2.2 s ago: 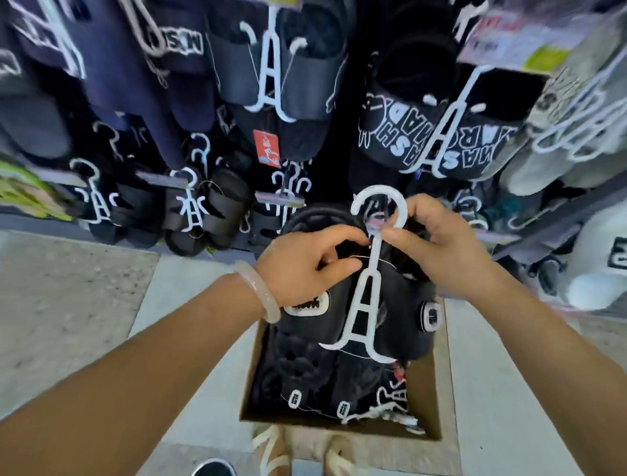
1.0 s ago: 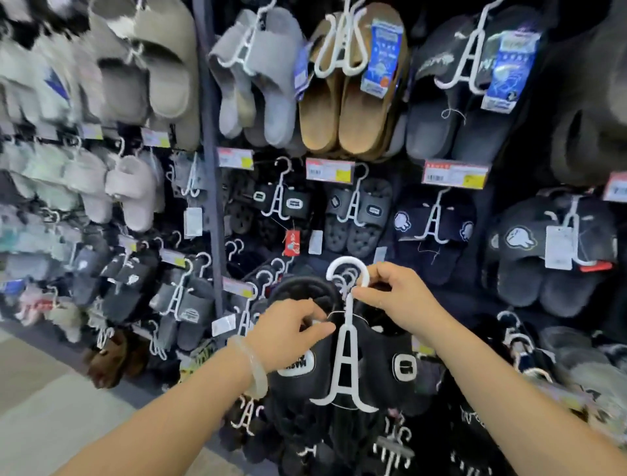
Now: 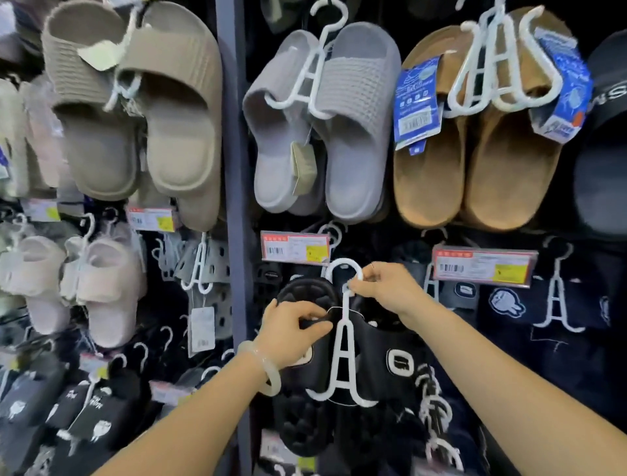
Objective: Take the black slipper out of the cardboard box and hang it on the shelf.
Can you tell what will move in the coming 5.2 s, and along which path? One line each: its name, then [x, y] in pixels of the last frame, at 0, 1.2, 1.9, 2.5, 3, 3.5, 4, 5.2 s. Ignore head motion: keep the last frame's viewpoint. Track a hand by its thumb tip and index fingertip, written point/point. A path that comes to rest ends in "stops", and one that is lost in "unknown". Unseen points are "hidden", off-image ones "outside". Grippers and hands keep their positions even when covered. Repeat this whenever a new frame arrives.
black slipper pair on white hanger: [343, 368] [329, 319] [327, 313] [322, 300] [322, 300] hidden hidden hidden
left hand: [330, 318]/[331, 313] [309, 285]/[310, 271] [316, 325]/[327, 284] [352, 373]/[348, 313] outside unknown
right hand: [345, 283]/[354, 288] [305, 266]/[327, 245] [324, 335]/[327, 292] [375, 402]/[382, 344] outside unknown

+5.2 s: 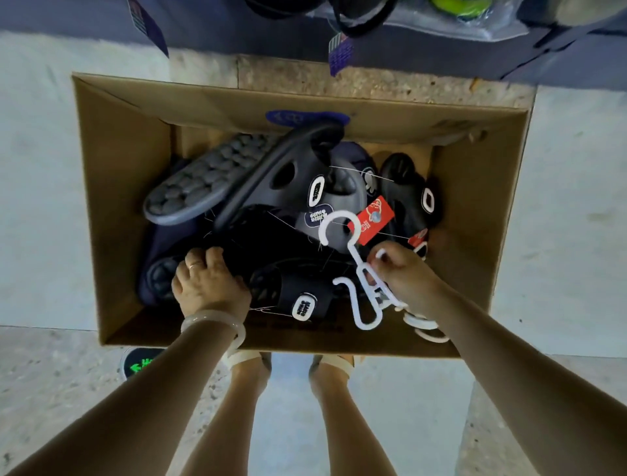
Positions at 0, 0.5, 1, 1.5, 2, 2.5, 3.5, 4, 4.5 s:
black slipper pair with white tag: [255, 285] [240, 281] [298, 227] [298, 220] [304, 219] [311, 224] [317, 210] [298, 220] [302, 226]
white plastic hanger: [362, 275] [312, 305] [393, 240] [372, 243] [342, 242] [340, 256] [320, 230] [297, 215] [297, 217]
left hand: [240, 274]/[215, 246] [243, 292]/[218, 248] [278, 267]/[261, 220] [268, 169]/[290, 165] [323, 189]/[330, 166] [336, 172]/[329, 182] [329, 157]/[321, 163] [295, 139]/[291, 145] [284, 154]/[278, 128]
right hand: [371, 258]/[366, 264] [316, 285]/[314, 293] [401, 214]/[384, 212] [390, 230]/[377, 221] [355, 233]/[345, 231] [346, 243]/[340, 250] [339, 211]/[329, 197] [342, 214]/[345, 228] [303, 149]/[299, 159]

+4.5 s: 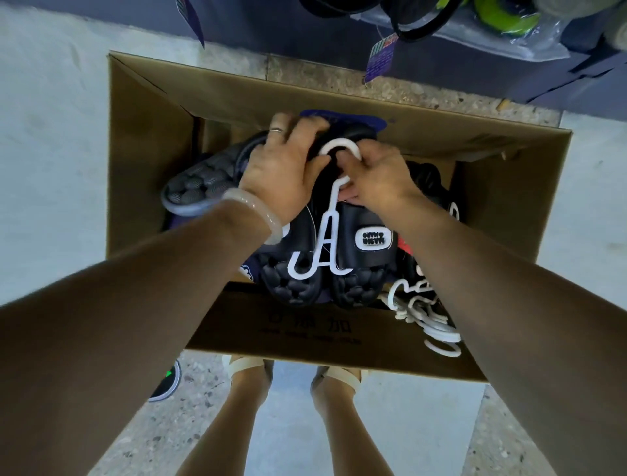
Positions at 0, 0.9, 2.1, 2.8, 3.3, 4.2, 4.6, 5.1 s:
black slipper pair with white tag: [328, 231] [354, 190] hidden hidden hidden hidden hidden hidden
white plastic hanger: [328, 221] [364, 161] hidden hidden hidden hidden hidden hidden
left hand: [323, 154]/[317, 127] [317, 184]/[319, 149] unknown
right hand: [340, 151]/[337, 161] outside/[384, 38] unknown

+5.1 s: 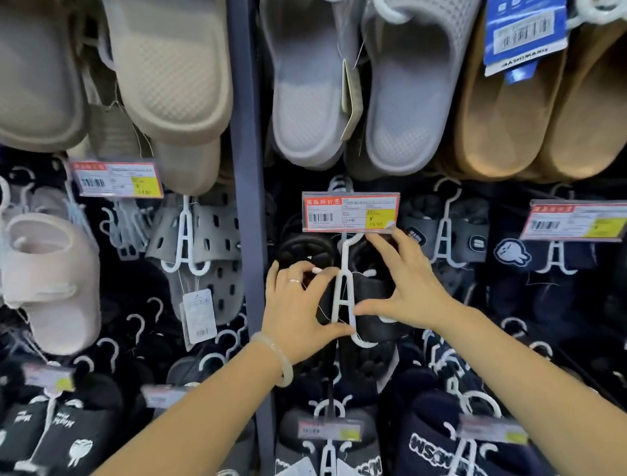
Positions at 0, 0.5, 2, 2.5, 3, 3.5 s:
left hand: [360, 326]/[339, 265] [357, 319]/[337, 264] outside outside outside outside
right hand: [352, 308]/[362, 225] [344, 317]/[366, 228] outside outside outside outside

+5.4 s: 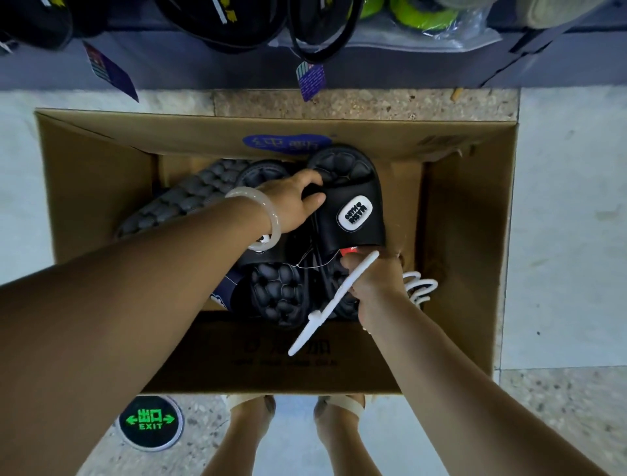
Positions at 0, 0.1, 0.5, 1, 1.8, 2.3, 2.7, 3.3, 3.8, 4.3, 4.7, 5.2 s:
black slipper pair with red tag: [313, 236] [314, 234] [317, 234] [314, 235] [318, 237] [316, 232] [318, 239] [316, 241] [321, 240] [320, 238] [318, 244] [294, 231]
white plastic hanger: hidden [316, 293] [294, 292] [299, 270] [302, 269] [310, 272] [309, 269] [304, 240] [316, 219] [314, 225] [307, 233] [181, 222]
left hand: [322, 191]/[318, 177] [319, 190]/[319, 179] [313, 168]/[325, 182] [316, 164]/[325, 181] [308, 185]/[312, 182] [311, 193]/[315, 179] [304, 189]/[305, 180] [297, 164]/[294, 163] [304, 203]/[303, 198] [289, 157]/[296, 167] [296, 209]/[298, 178] [130, 134]/[165, 108]

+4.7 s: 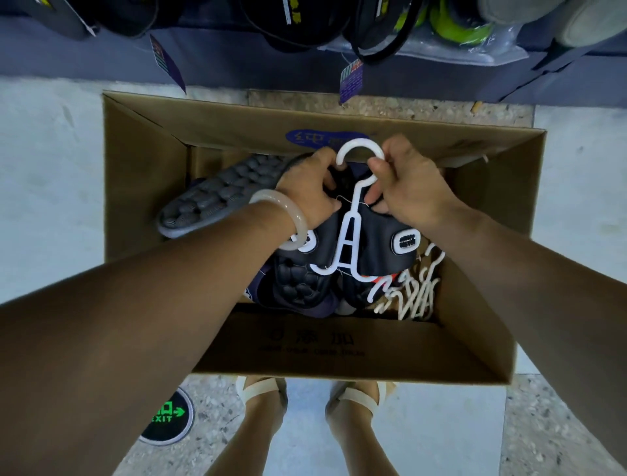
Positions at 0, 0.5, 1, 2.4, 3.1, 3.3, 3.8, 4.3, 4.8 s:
black slipper pair with red tag: [343, 240] [332, 208] hidden hidden hidden hidden hidden hidden hidden
white plastic hanger: [351, 221] [346, 163] hidden hidden hidden hidden hidden hidden hidden
left hand: [339, 200]/[341, 171] [288, 95]/[304, 79] unknown
right hand: [369, 155]/[375, 161] outside unknown

